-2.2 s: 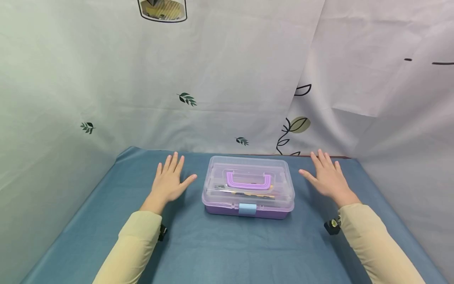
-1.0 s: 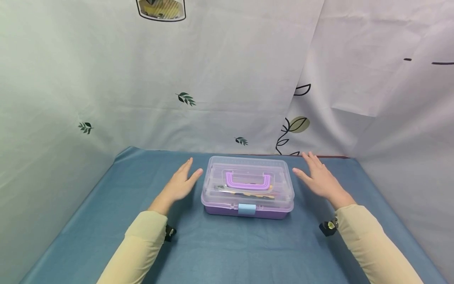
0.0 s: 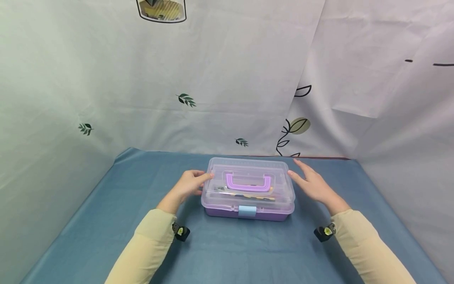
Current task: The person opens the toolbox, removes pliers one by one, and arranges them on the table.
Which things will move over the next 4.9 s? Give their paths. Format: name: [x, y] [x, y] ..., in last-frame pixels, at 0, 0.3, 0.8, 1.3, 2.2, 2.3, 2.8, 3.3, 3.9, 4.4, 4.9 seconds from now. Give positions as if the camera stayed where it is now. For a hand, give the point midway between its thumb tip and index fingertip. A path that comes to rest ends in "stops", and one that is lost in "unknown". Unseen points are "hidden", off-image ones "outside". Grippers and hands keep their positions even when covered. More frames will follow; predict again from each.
right hand: [291, 166] [289, 167] [286, 168] [280, 169] [271, 173] [269, 178] [256, 202] [252, 218] [252, 209] stops

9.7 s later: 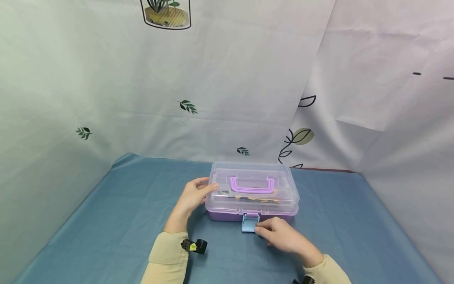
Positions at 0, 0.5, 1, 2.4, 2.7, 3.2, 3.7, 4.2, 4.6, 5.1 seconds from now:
left hand: [210, 182] [209, 182] [214, 191] [210, 200] [210, 199] [210, 193] [210, 185] [208, 181] [208, 177] [208, 173]
right hand: [251, 233] [261, 218] [288, 195] [283, 203] [283, 202] [285, 198] [292, 190] [296, 185] [297, 180] [296, 175]

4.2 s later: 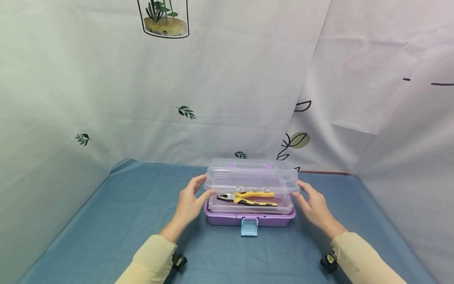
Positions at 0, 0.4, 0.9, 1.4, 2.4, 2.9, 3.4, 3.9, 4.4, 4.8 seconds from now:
left hand: [206, 185] [207, 181] [207, 177] [207, 171] [204, 170] [204, 167] [204, 165] [204, 160] [202, 160] [199, 168]
right hand: [294, 188] [294, 183] [293, 178] [292, 174] stops

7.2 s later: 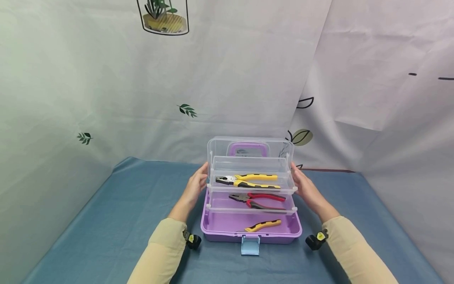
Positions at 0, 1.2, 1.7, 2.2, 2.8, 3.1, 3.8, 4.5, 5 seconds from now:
right hand: [293, 166] [292, 164] [292, 164] [292, 164] [290, 164] [288, 165] [288, 167] [285, 170] [284, 171]

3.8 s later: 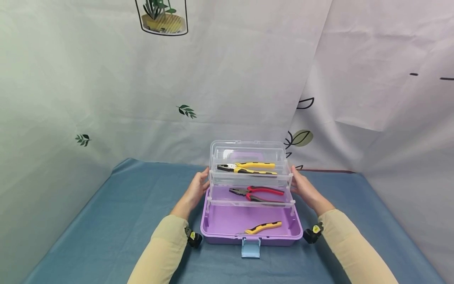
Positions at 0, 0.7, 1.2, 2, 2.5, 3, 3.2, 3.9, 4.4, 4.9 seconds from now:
large yellow and black pliers: [246, 168] [246, 168] [246, 168] [246, 168] [246, 168] [246, 168] [246, 168] [236, 162] stops
left hand: [203, 173] [204, 177] [204, 177] [204, 194] [203, 200] [204, 200] [204, 200] [204, 207] [204, 212] [203, 213]
right hand: [288, 168] [286, 171] [284, 172] [287, 171] [283, 167] [267, 166] [260, 169] [259, 169] [257, 167] [256, 164]

